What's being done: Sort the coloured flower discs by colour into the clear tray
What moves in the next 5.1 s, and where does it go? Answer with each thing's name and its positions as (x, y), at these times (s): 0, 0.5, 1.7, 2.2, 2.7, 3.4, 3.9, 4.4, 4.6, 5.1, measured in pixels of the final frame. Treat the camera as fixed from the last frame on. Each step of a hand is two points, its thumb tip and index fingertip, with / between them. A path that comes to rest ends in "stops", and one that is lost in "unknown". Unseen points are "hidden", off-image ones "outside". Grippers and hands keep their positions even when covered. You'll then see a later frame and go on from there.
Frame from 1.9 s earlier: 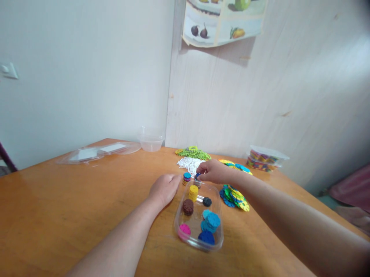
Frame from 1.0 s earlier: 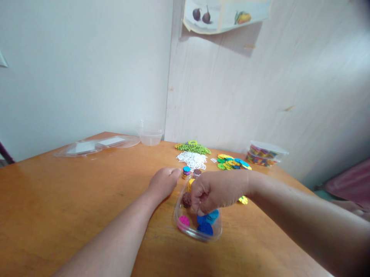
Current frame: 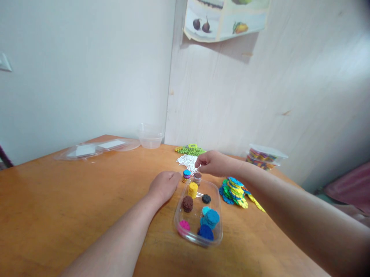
brown flower disc: (198, 175) (197, 175) (188, 201) stops
black flower disc: hidden hidden hidden (197, 175) (200, 167) (206, 196) stops
right hand: (201, 172)/(198, 171) (197, 178)/(196, 174) (198, 180)/(196, 178) (198, 178)/(197, 174) (203, 172)/(199, 168) (210, 198)/(201, 195) (210, 197)/(203, 195) (206, 174)/(201, 171) (201, 177)/(196, 171) (202, 175)/(199, 173)

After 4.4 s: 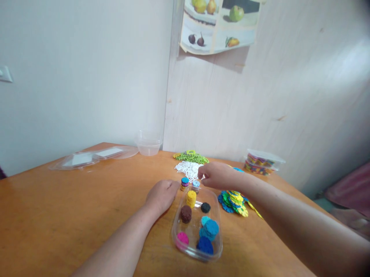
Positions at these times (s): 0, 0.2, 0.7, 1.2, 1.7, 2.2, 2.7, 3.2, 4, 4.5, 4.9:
pale blue flower disc: (196, 184) (196, 184) (197, 179) (202, 197) (206, 218) stops
teal flower disc: hidden hidden (195, 184) (195, 184) (195, 184) (195, 184) (195, 184) (195, 183) (201, 184) (215, 220) (208, 206)
right hand: (205, 181)/(200, 179) (200, 185)/(195, 178) (200, 183)/(197, 180) (206, 195)/(203, 197) (209, 210)/(210, 219) (210, 211)/(205, 221) (205, 190)/(202, 195) (196, 185)/(196, 181) (207, 190)/(200, 186) (224, 231)/(212, 222) (217, 213)/(208, 207)

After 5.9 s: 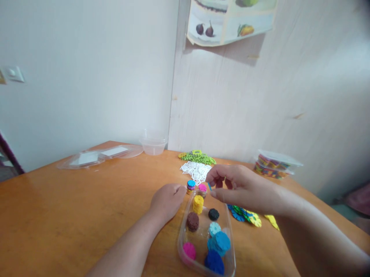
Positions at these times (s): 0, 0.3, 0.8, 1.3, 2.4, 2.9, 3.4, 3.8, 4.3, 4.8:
teal flower disc: (209, 187) (212, 192) (207, 212) (202, 240) (196, 242) stops
sky blue flower disc: (191, 183) (191, 183) (191, 183) (191, 183) (191, 183) (191, 183) (191, 183) (193, 180) (203, 234) (201, 248)
right hand: (215, 194)/(212, 192) (219, 197)/(213, 194) (220, 218)/(217, 216) (213, 250)/(201, 247) (212, 239)/(201, 246) (203, 184)/(197, 180) (192, 188)/(191, 181) (196, 184)/(194, 182) (213, 242)/(204, 237) (210, 237)/(204, 237)

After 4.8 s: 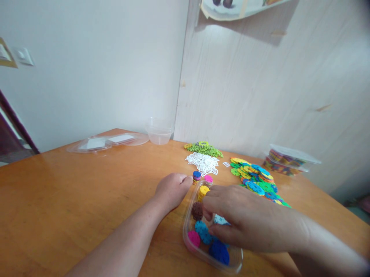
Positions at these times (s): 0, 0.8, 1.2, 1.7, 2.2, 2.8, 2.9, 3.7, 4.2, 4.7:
right hand: (217, 226)/(210, 225) (210, 232)/(200, 233) unknown

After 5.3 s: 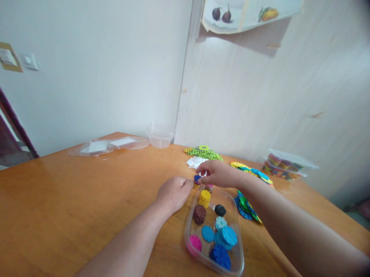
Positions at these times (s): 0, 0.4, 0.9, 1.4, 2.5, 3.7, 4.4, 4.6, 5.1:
dark blue flower disc: (197, 178) (197, 178) (211, 208) (211, 208) (212, 224) (218, 239) (222, 256) stops
right hand: (201, 182)/(198, 175) (200, 182)/(198, 180) (216, 192)/(213, 192) (224, 212)/(223, 212) (217, 225)/(217, 222) (231, 242)/(216, 250) (233, 237)/(222, 244) (240, 222)/(226, 226) (224, 181)/(220, 182)

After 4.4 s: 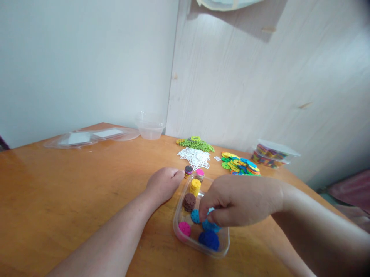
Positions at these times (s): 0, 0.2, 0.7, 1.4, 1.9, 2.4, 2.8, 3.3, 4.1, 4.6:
black flower disc: (188, 168) (188, 168) (188, 168) (189, 167) (202, 170) (213, 204) (210, 208) stops
right hand: (219, 221)/(209, 228) (226, 207)/(213, 212) (213, 170)/(210, 172) (192, 169)/(190, 171) (207, 170)/(203, 171) (217, 199)/(214, 205) (214, 201)/(210, 207) (213, 206)/(209, 207) (215, 211)/(206, 205) (212, 208)/(211, 209)

